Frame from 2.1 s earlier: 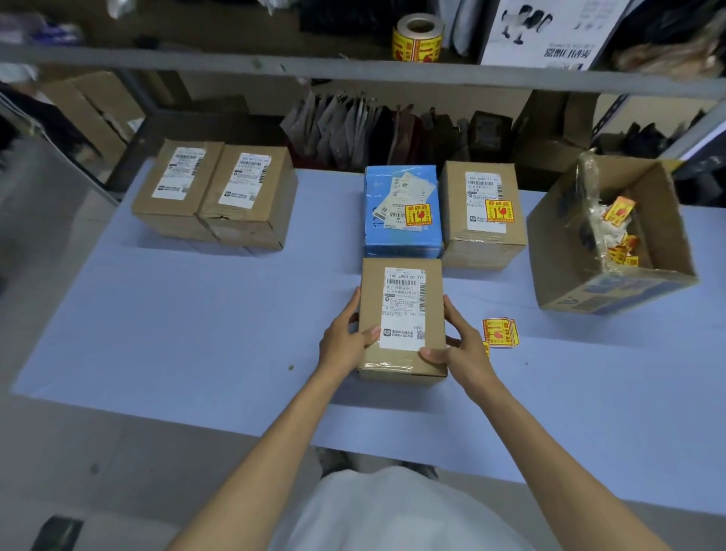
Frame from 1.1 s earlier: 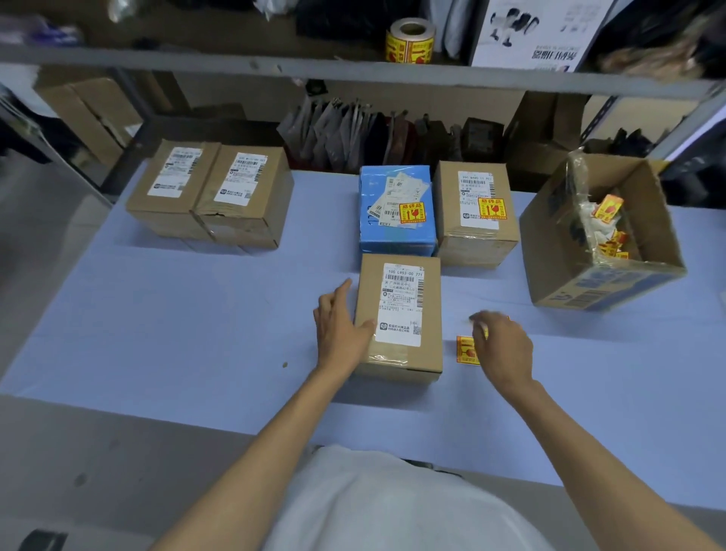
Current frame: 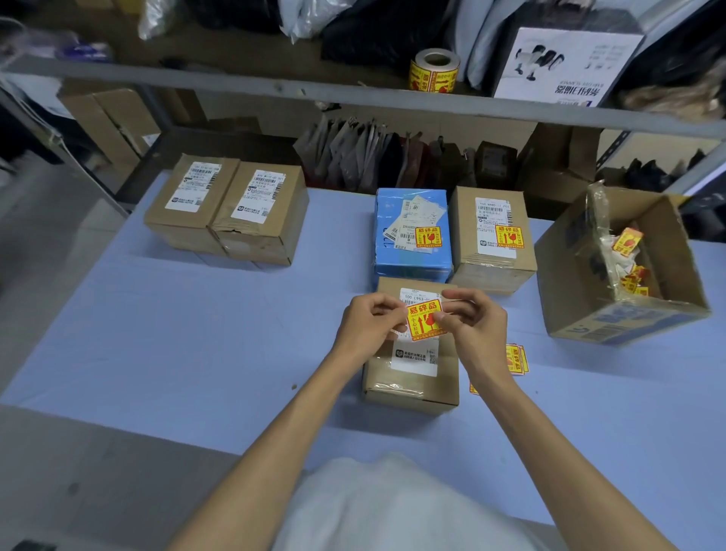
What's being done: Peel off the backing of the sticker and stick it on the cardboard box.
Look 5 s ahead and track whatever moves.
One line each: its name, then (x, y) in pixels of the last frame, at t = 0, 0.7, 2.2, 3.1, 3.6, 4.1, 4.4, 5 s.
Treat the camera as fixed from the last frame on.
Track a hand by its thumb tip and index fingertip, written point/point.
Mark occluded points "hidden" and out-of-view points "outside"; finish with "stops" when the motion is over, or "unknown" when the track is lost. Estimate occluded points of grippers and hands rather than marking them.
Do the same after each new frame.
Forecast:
yellow and red fragile sticker: (424, 319) (427, 326) (413, 318) (414, 322) (416, 323) (424, 309) (425, 310) (432, 306)
left hand: (404, 307)/(406, 307) (403, 318)/(403, 320) (406, 308)/(410, 313) (412, 307)/(415, 312) (413, 308)/(414, 314) (420, 286)/(412, 301) (404, 290)/(394, 291) (403, 301)/(400, 296)
right hand: (437, 316)/(444, 295) (438, 314)/(439, 301) (419, 314)/(415, 312) (422, 306)/(413, 315) (427, 309)/(420, 315) (428, 299)/(422, 310) (436, 301)/(429, 306) (451, 298)/(443, 303)

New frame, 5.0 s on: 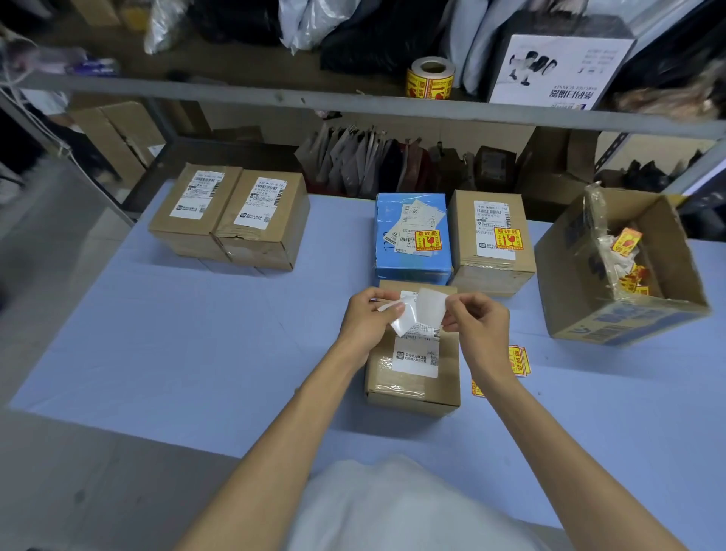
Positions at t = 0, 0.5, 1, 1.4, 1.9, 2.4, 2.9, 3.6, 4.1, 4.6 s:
yellow and red fragile sticker: (431, 308) (430, 302) (425, 301) (425, 295) (426, 292) (429, 295) (425, 325) (438, 334) (433, 346) (432, 352)
white sticker backing paper: (403, 316) (380, 301) (394, 301) (406, 300) hidden hidden hidden hidden hidden hidden
left hand: (403, 303)/(400, 298) (372, 293)/(376, 291) (374, 312)/(381, 288) (436, 293)/(421, 301) (416, 290)/(413, 292) (415, 292)/(396, 289) (412, 321)/(406, 321) (424, 336)/(426, 339) (413, 345)/(416, 353) (410, 352)/(413, 358)
right hand: (450, 299)/(442, 304) (451, 294)/(443, 295) (445, 293)/(438, 296) (443, 295)/(436, 297) (451, 288)/(443, 285) (442, 301)/(440, 299) (442, 327)/(439, 329) (449, 326)/(450, 331) (440, 345)/(464, 321) (440, 350)/(461, 338)

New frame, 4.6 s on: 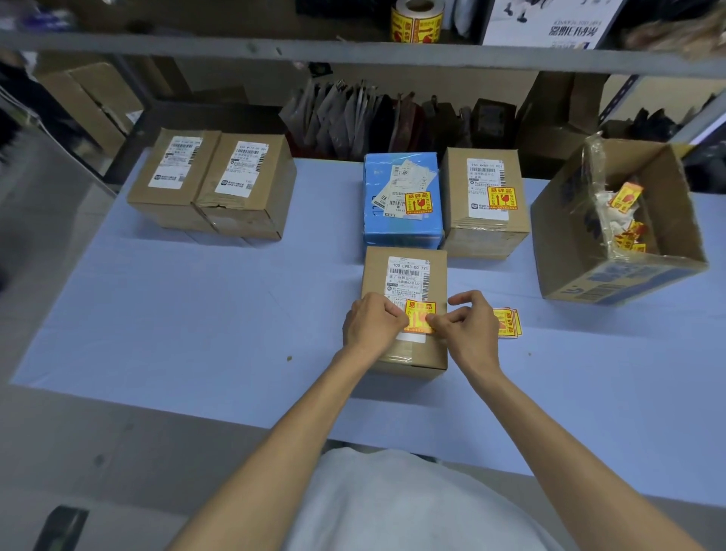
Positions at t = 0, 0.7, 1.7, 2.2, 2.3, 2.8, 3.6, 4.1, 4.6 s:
white sticker backing paper: hidden hidden hidden hidden hidden hidden (434, 247) (472, 232) (609, 213)
left hand: (398, 318)/(402, 323) (409, 318)/(403, 303) (406, 320)/(406, 304) (408, 329)/(406, 304) (406, 328)/(406, 304) (397, 306)/(403, 278) (435, 243)/(436, 235) (469, 233)/(467, 224) (606, 213)/(610, 211)
right hand: (428, 315)/(450, 302) (428, 315)/(444, 308) (430, 300)/(445, 299) (431, 315)/(442, 299) (425, 314)/(442, 297) (424, 299)/(431, 272) (443, 234)/(454, 224) (476, 230)/(470, 223) (610, 208)/(622, 202)

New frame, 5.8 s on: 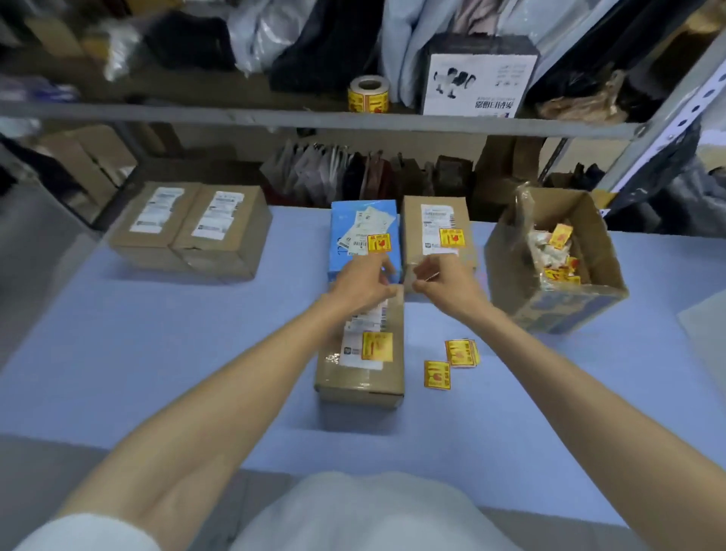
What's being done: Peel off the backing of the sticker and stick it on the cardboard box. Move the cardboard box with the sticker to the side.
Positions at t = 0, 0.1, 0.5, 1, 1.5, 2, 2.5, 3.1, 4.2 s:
taped cardboard box with shipping label: (363, 345) (363, 345) (363, 339) (320, 334) (274, 298) (280, 286) (280, 277) (291, 232) (294, 235)
yellow and red fragile sticker: (377, 347) (377, 347) (376, 346) (331, 340) (283, 300) (288, 285) (289, 275) (300, 229) (302, 230)
left hand: (395, 289)/(394, 276) (367, 309)/(363, 289) (350, 339)/(323, 301) (300, 348)/(282, 313) (254, 307)/(242, 274) (265, 309)/(249, 265) (257, 297)/(248, 267) (270, 244)/(266, 225) (209, 231)/(191, 210)
right hand: (416, 284)/(415, 279) (400, 304)/(402, 295) (376, 341)/(400, 309) (328, 351)/(355, 306) (282, 313)/(300, 277) (285, 301)/(305, 271) (287, 297)/(298, 270) (298, 246)/(309, 231) (217, 240)/(237, 224)

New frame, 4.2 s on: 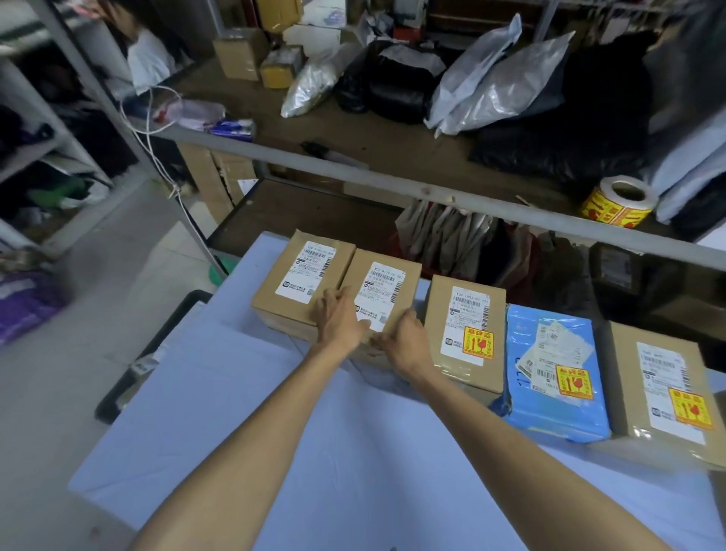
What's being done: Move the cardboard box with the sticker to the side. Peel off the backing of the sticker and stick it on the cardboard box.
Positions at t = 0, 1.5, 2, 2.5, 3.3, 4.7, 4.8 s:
creased cardboard box with shipping label: (378, 304) (574, 534) (589, 532) (574, 529) outside outside outside
yellow and red fragile sticker: outside outside outside outside outside (592, 481) (589, 482)
left hand: (369, 320)/(351, 288) outside/(525, 491) outside/(539, 494) outside/(519, 492) outside/(529, 511) (626, 529)/(622, 527) (626, 533)/(619, 527)
right hand: (378, 336)/(399, 315) outside/(621, 538) outside/(653, 538) outside/(646, 538) outside/(646, 548) outside/(678, 513) (656, 541)/(655, 521)

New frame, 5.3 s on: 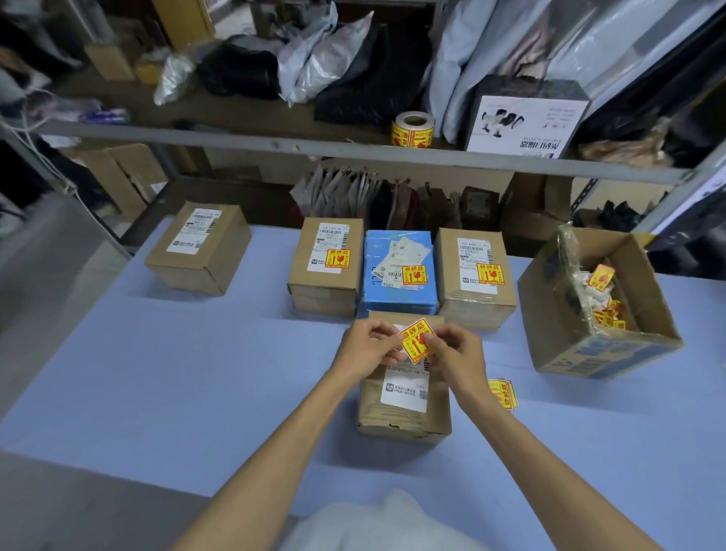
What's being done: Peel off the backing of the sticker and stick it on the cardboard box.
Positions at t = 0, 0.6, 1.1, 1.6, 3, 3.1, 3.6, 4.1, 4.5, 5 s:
yellow and red fragile sticker: (416, 341) (423, 344) (422, 343) (419, 342) (405, 349) (407, 348) (409, 344) (409, 347) (409, 329) (408, 326)
left hand: (402, 335)/(400, 334) (405, 338)/(404, 341) (404, 341)/(404, 345) (407, 340)/(409, 344) (407, 329)/(411, 334) (407, 328)/(411, 334) (408, 330)/(412, 331) (410, 328)/(413, 332) (398, 316)/(406, 324) (399, 315)/(391, 320)
right hand: (426, 332)/(422, 334) (432, 332)/(426, 334) (429, 331)/(425, 334) (428, 335)/(432, 322) (410, 331)/(404, 334) (412, 328)/(404, 333) (415, 325)/(405, 330) (411, 328)/(406, 335) (421, 321)/(413, 325) (421, 317)/(414, 324)

